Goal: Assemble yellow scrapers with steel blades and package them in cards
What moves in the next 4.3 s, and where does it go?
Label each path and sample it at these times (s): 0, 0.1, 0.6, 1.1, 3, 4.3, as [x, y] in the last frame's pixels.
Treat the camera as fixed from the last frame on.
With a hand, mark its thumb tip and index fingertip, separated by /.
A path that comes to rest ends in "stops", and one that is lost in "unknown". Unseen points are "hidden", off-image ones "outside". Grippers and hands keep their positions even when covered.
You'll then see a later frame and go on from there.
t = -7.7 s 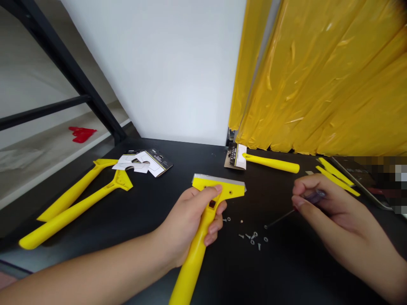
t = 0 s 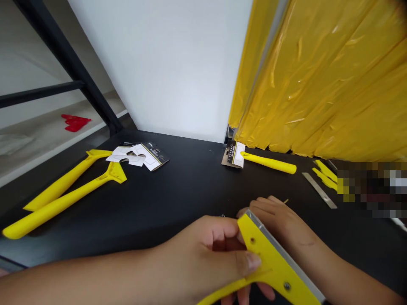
yellow scraper with steel blade: [248, 275] [249, 274] [249, 254] [238, 235] [200, 223] [198, 224]
screwdriver with dark red handle: [284, 203] hidden hidden hidden [270, 212] hidden
small silver screw: [287, 286] [287, 286] [286, 264] [270, 236] [238, 195] [236, 194]
left hand: [279, 263]/[276, 278] [279, 265]/[281, 282] [270, 251]/[267, 257] [257, 225]/[254, 234] [230, 184]/[223, 195] [223, 184]/[223, 190]
right hand: [244, 225]/[246, 232] [250, 221]/[250, 230] [285, 224]/[274, 242] [283, 217]/[282, 229] [279, 213]/[270, 208] unknown

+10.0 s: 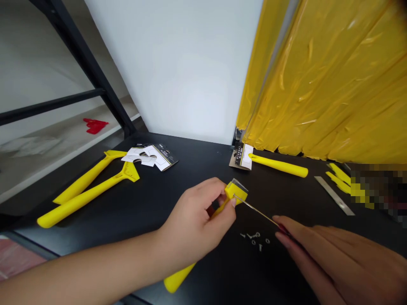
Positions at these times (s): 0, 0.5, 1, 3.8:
yellow scraper with steel blade: [205, 237] [206, 219] [256, 223] hidden
black and white packaging card: [160, 157] [160, 157] [160, 157] [292, 237]
small silver screw: hidden [241, 187] [258, 173] hidden
left hand: [233, 202]/[230, 214] [231, 189]/[223, 200] [246, 190]/[236, 195] [281, 255]/[277, 193]

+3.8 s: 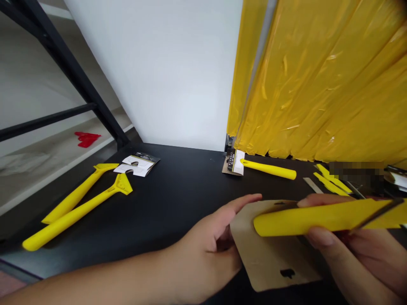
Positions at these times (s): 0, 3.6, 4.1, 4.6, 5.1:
yellow scraper with steel blade: hidden [231, 185] [214, 213] [222, 201] [225, 187]
screwdriver with dark red handle: hidden hidden hidden [327, 242] [314, 229]
black and white packaging card: [273, 244] [261, 234] [274, 240] [274, 231] [251, 202]
small silver screw: hidden [226, 126] [173, 186] [179, 161] [197, 145]
small silver screw: hidden [195, 148] [189, 156] [185, 162] [181, 166]
left hand: [267, 262]/[263, 200] [272, 257]/[254, 209] [267, 297]/[259, 215] [262, 254]/[272, 225] [239, 212]/[243, 187]

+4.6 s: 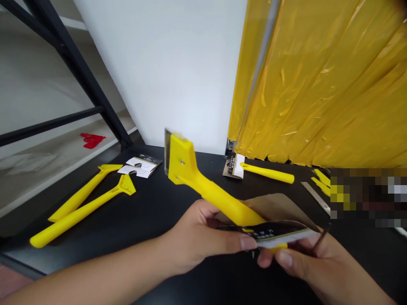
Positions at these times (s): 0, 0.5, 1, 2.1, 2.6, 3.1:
yellow scraper with steel blade: [223, 202] [225, 189] [240, 202] [251, 193] [273, 191] [280, 208]
screwdriver with dark red handle: [320, 241] [309, 229] [300, 229] [306, 210] [344, 198] [330, 220]
black and white packaging card: [270, 227] [250, 200] [248, 199] [213, 171] [220, 184] [233, 195]
small silver screw: [182, 163] [200, 148] [225, 170] hidden hidden hidden
small silver screw: [188, 164] [185, 168] [204, 186] hidden hidden hidden
left hand: [259, 250]/[270, 224] [239, 211]/[243, 188] [238, 207]/[240, 192] [209, 164]/[208, 168] [215, 177]/[212, 181] [227, 185]/[221, 193]
right hand: [271, 254]/[265, 257] [269, 237]/[263, 234] [270, 237]/[257, 229] [277, 209]/[268, 206] [301, 197]/[304, 210] [305, 220]/[303, 224]

